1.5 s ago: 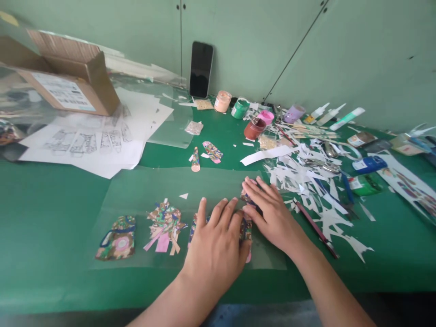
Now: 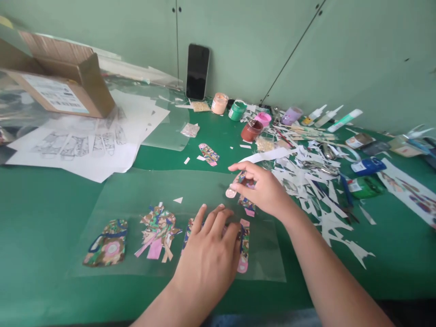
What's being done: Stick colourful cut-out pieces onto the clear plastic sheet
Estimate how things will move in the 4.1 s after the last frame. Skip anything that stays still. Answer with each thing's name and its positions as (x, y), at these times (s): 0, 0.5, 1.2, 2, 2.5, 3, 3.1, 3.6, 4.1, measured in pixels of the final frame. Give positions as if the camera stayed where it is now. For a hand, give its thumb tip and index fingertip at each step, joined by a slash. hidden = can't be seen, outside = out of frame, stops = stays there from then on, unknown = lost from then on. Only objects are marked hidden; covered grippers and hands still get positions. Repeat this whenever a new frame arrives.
narrow colourful cut-out with round end: (236, 184) (229, 193) (230, 189) stops
wide colourful cut-out with pink ends: (208, 154) (208, 154) (208, 154) (206, 152) (213, 154) (238, 140) (236, 153) (212, 193) (212, 191)
left hand: (234, 235)/(242, 228) (236, 234)/(242, 229) (235, 233)/(239, 227) (229, 236)/(240, 217) (231, 237)/(237, 238) (232, 259)/(242, 235) (229, 261)/(243, 241) (222, 260)/(243, 249) (217, 256)/(238, 248)
right hand: (234, 184)/(228, 171) (230, 191)/(218, 180) (235, 177)/(236, 165) (209, 152)/(217, 146) (214, 161)/(217, 146) (238, 143)/(245, 154) (235, 156)/(241, 161) (212, 192)/(219, 200) (210, 193)/(212, 184)

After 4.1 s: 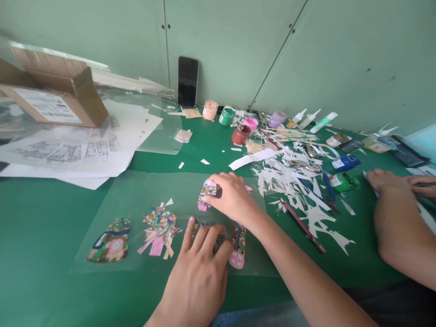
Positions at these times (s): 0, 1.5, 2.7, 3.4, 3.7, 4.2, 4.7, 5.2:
clear plastic sheet with cut-outs: (177, 223) (177, 223) (177, 223) (177, 223) (177, 223) (186, 223) (187, 220) (187, 216)
left hand: (214, 256)/(233, 247) (219, 247)/(233, 236) (229, 252)/(232, 239) (243, 277)/(245, 248) (238, 277)/(242, 242) (208, 269)/(236, 243) (216, 261)/(243, 245) (210, 255)/(236, 231)
right hand: (205, 196)/(206, 188) (214, 200)/(207, 182) (249, 236)/(241, 222) (258, 239)/(246, 220) (291, 222)/(274, 206) (290, 221)/(275, 217) (289, 223)/(273, 219) (286, 222)/(271, 221)

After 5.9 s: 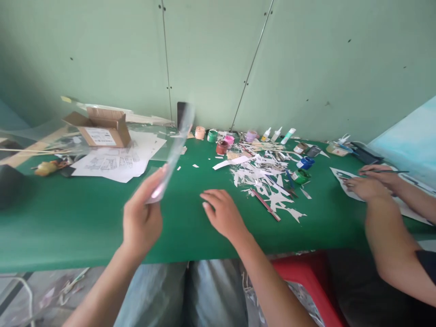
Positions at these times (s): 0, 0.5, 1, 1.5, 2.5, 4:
clear plastic sheet with cut-outs: (174, 154) (106, 143) (169, 167) (169, 185) (163, 193) (160, 200)
left hand: (157, 192)/(167, 173) (131, 178)/(116, 156) (177, 186)/(176, 173) (178, 199)/(197, 186) (192, 207)/(198, 197) (190, 205)/(197, 197)
right hand: (206, 202)/(198, 196) (160, 183)/(165, 168) (185, 173)/(189, 176) (231, 152)/(226, 151) (228, 169)/(218, 173) (211, 166)/(211, 166)

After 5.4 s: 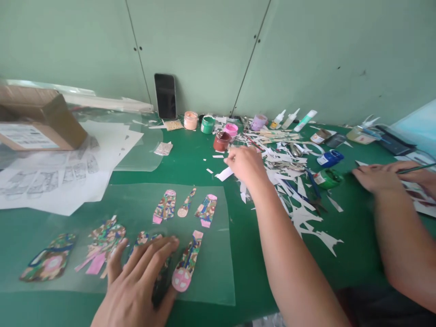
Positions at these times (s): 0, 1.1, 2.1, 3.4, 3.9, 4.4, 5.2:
clear plastic sheet with cut-outs: (128, 241) (128, 241) (132, 239) (137, 270) (136, 269) (135, 268) (139, 263)
pink craft knife: hidden (278, 220) hidden outside outside outside outside
long white paper strip: (227, 172) (239, 170) stops
left hand: (169, 271)/(178, 245) (174, 278)/(184, 277) (200, 298)/(213, 285) outside/(215, 320) (209, 324)/(215, 325) (210, 322)/(214, 326) (211, 308)/(216, 306)
right hand: (229, 158)/(228, 161) (287, 225)/(280, 216) unknown

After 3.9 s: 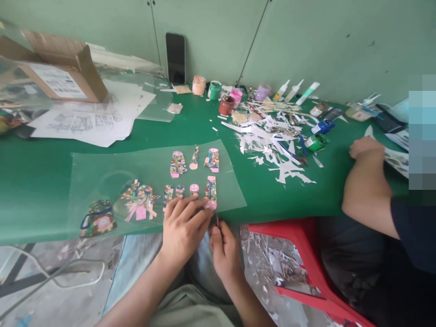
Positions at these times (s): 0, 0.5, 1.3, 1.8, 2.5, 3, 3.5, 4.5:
pink craft knife: (218, 223) (222, 223) (222, 222) (219, 217) (225, 214) (231, 215) (228, 219) (225, 219)
left hand: (209, 211)/(212, 212) (209, 210)/(212, 213) (210, 203)/(214, 202) (209, 206)/(212, 207) (210, 206)/(212, 207) (205, 210)/(209, 212) (200, 210)/(202, 214) (204, 212)/(211, 209)
right hand: (214, 226)/(211, 238) (223, 228)/(211, 237) (225, 229)/(217, 223) (220, 226)/(214, 224) (228, 224)/(223, 221) (236, 223)/(231, 221) (232, 224)/(226, 225) (230, 223)/(226, 223)

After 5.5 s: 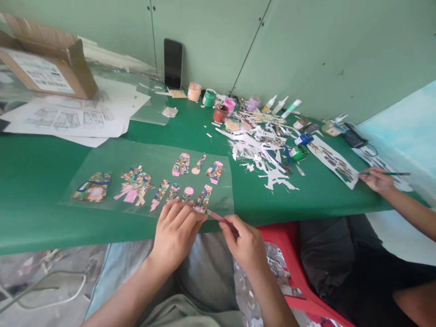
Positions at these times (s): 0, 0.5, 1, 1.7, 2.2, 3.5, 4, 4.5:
clear plastic sheet with cut-outs: (151, 181) (152, 180) (152, 182) (151, 184) (149, 187) (143, 188) (138, 186) (135, 186)
pink craft knife: (217, 217) (226, 213) (220, 215) (230, 213) (222, 206) (227, 186) (228, 177) (227, 172)
left hand: (202, 215)/(203, 220) (200, 218)/(201, 225) (197, 222)/(199, 229) (193, 222)/(195, 230) (194, 222)/(196, 229) (192, 219)/(196, 227) stops
right hand: (223, 222)/(220, 225) (229, 217)/(230, 223) (225, 219)/(224, 225) (236, 218)/(236, 227) (227, 210)/(227, 219) (229, 189)/(229, 194) (229, 178)/(231, 184) (228, 174)/(231, 179)

